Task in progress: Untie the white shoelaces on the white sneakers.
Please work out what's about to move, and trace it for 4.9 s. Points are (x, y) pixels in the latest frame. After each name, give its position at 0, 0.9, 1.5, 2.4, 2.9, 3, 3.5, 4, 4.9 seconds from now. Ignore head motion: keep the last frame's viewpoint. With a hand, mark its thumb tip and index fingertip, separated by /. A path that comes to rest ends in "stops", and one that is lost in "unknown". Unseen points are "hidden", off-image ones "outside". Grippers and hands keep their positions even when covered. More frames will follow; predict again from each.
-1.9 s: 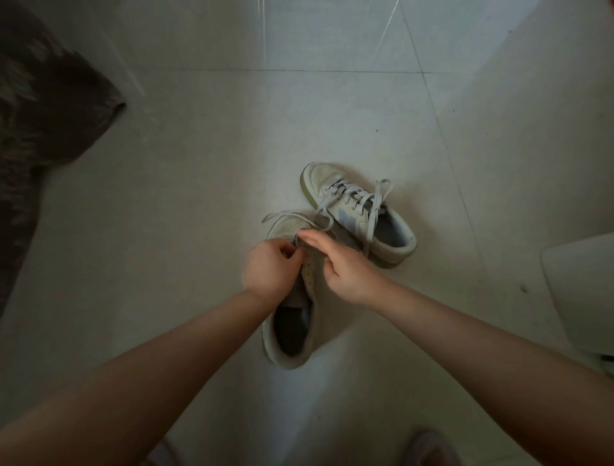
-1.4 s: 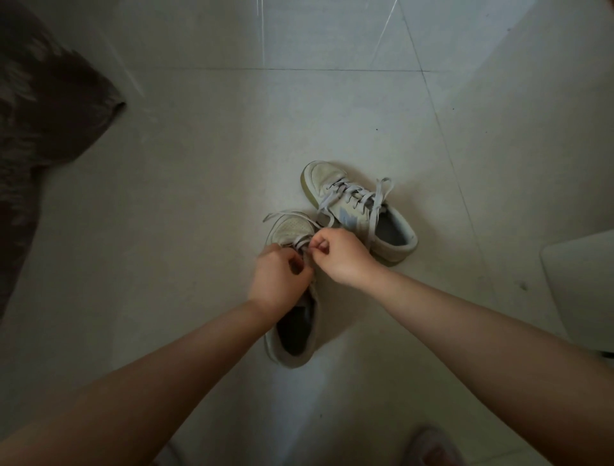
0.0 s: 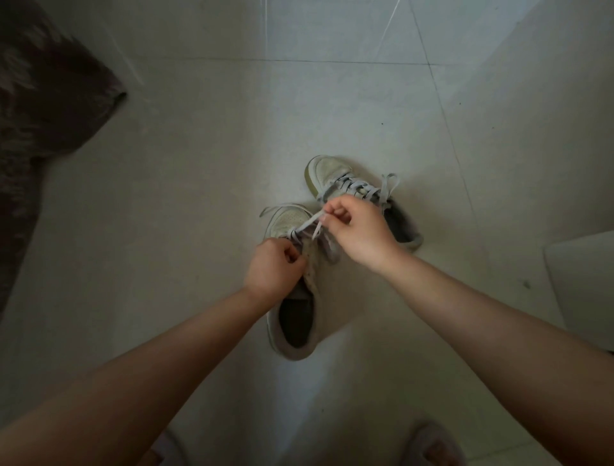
white shoelace: (316, 222) (328, 225) (338, 219) (331, 214) (315, 228) (312, 228) (332, 201) (299, 234) (290, 237)
left hand: (299, 257)/(297, 265) (301, 256)/(298, 264) (303, 257)/(297, 269) (301, 256)/(295, 265) (304, 256)/(297, 265) (302, 256)/(296, 265) (300, 258)/(295, 268) (298, 250)/(278, 246) (280, 249)/(275, 244)
right hand: (321, 215)/(322, 214) (339, 221)/(338, 233) (368, 190)/(368, 193) (364, 178)/(361, 183) (308, 251)/(313, 246) (306, 243)/(312, 241) (365, 166)/(363, 177) (295, 230)/(293, 221) (292, 234)/(291, 228)

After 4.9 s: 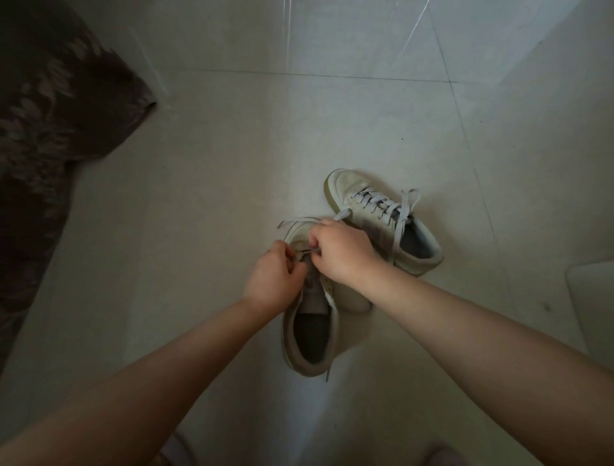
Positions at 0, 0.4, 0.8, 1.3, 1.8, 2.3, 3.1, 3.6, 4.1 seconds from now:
white shoelace: (309, 248) (308, 250) (314, 241) (325, 228) (311, 245) (307, 249) (341, 211) (322, 244) (348, 221)
left hand: (298, 259)/(293, 254) (301, 263)/(296, 258) (301, 266)/(295, 261) (301, 268)/(299, 265) (304, 269)/(297, 267) (314, 270)/(300, 267) (312, 274)/(302, 269) (313, 275)/(303, 270) (312, 275)/(309, 269)
right hand: (311, 245)/(310, 239) (308, 254)/(308, 250) (314, 231)/(312, 238) (329, 209)/(321, 214) (303, 242)/(300, 242) (310, 241)/(300, 226) (317, 262)/(307, 260) (330, 226)/(317, 211) (350, 180)/(348, 170)

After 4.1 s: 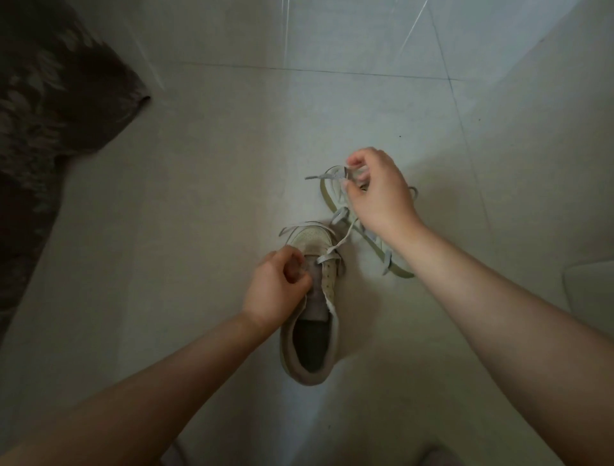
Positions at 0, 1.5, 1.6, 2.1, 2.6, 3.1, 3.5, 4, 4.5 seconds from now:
white sneaker: (311, 304) (311, 304) (309, 302) (311, 304) (310, 304) (308, 307) (310, 307) (308, 308) (308, 282)
white sneaker: (369, 229) (369, 229) (369, 229) (369, 229) (369, 229) (369, 229) (369, 229) (369, 229) (404, 215)
white shoelace: (345, 219) (348, 208) (364, 206) (345, 199) (345, 200) (354, 204) (373, 190) (376, 186) (391, 183)
white shoelace: (388, 258) (388, 258) (388, 258) (388, 258) (388, 258) (388, 258) (388, 258) (388, 258) (384, 207)
left hand: (308, 273)/(305, 267) (326, 275)/(316, 284) (327, 273)/(315, 283) (325, 271)/(321, 279) (327, 270)/(322, 276) (326, 277)/(316, 287) (330, 274)/(323, 282) (321, 276)/(315, 286) (318, 240)/(311, 240)
right hand: (347, 177)/(346, 167) (363, 193)/(361, 211) (401, 170)/(394, 183) (333, 223)/(342, 239) (316, 237)/(330, 258) (364, 194)/(361, 207) (326, 244)/(339, 262) (368, 205)/(368, 216) (387, 213)/(397, 212)

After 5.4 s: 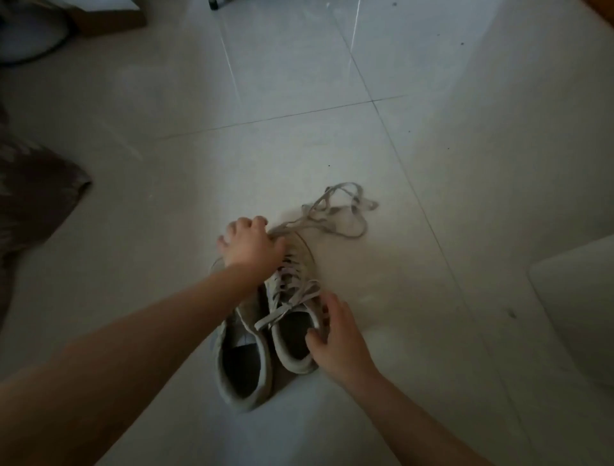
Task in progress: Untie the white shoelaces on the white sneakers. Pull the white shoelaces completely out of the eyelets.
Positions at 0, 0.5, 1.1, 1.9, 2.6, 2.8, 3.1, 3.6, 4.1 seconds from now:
white sneaker: (242, 327) (214, 334) (162, 324) (156, 331) stops
white sneaker: (294, 303) (237, 311) (164, 320) (164, 320) (239, 317) (256, 318) (264, 321) (264, 321) (270, 321)
white shoelace: (292, 292) (257, 297) (230, 303) (259, 306) (260, 310) (271, 316) (265, 325) (264, 339) (272, 326)
left hand: (281, 234)/(264, 219) (223, 309)/(208, 280) (172, 319)/(184, 299) (234, 331)/(235, 328) (247, 330)/(245, 303) (249, 330)/(262, 314) (241, 334)/(243, 339) (243, 375)/(227, 385) (258, 352)/(265, 334)
right hand: (307, 326)/(314, 288) (274, 339)/(280, 299) (267, 300)/(256, 268) (298, 292)/(294, 290) (274, 328)/(269, 298) (285, 337)/(274, 309) (287, 333)/(279, 324) (281, 343)/(264, 326) (273, 336)/(275, 335)

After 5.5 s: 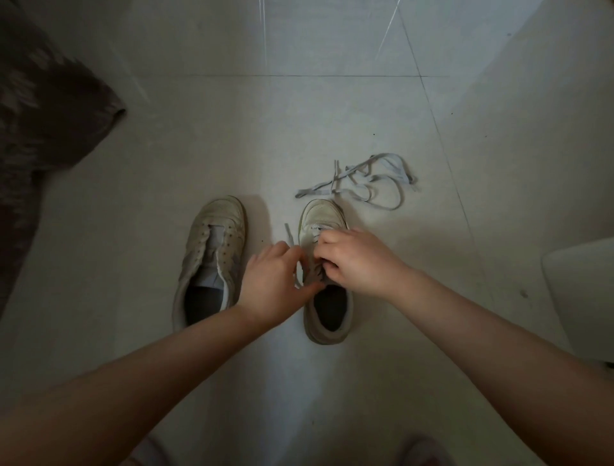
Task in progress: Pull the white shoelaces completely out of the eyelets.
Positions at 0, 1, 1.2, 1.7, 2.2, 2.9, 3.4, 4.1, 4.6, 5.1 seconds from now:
white shoelace: (318, 258) (330, 254) (328, 256) (326, 256) (319, 259) (336, 243) (337, 257) (326, 249) (330, 255) (329, 254)
left hand: (325, 279)/(304, 268) (320, 282)/(308, 263) (321, 282)/(309, 263) (321, 282)/(310, 260) (324, 281)/(310, 261) (324, 281)/(314, 257) (328, 277)/(331, 252) (299, 245)/(298, 255) (340, 285)/(323, 273) (310, 285)/(303, 262)
right hand: (327, 263)/(321, 259) (323, 237)/(330, 248) (313, 264)/(320, 267) (312, 258)/(320, 267) (314, 258)/(308, 248) (339, 200)/(336, 201) (349, 271)/(358, 278) (343, 250)/(352, 253) (343, 274)/(347, 277) (350, 262)/(355, 258)

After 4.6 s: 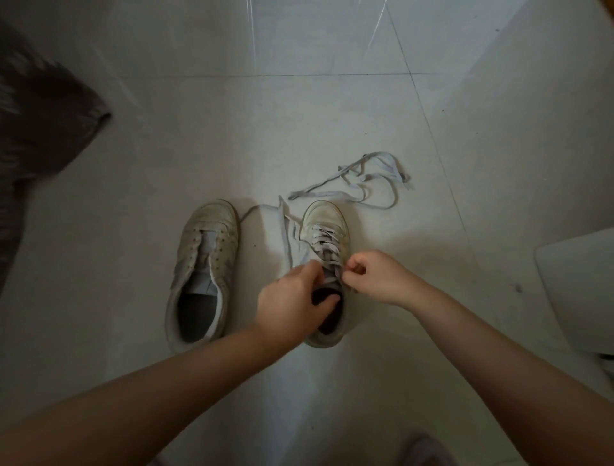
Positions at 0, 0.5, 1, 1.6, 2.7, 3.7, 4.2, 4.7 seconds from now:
white shoelace: (325, 257) (325, 256) (328, 259) (335, 255) (345, 266) (330, 251) (318, 260) (317, 260)
left hand: (336, 287)/(319, 275) (306, 288)/(298, 264) (305, 285)/(294, 269) (304, 289)/(288, 288) (311, 291)/(310, 263) (336, 293)/(319, 296) (323, 273)/(306, 268) (317, 278)/(305, 281)
right hand: (339, 276)/(344, 279) (346, 264)/(350, 260) (336, 271)/(347, 280) (353, 258)/(352, 263) (383, 243)/(384, 249) (336, 254)/(331, 255) (320, 254)/(317, 252) (312, 259)/(319, 257)

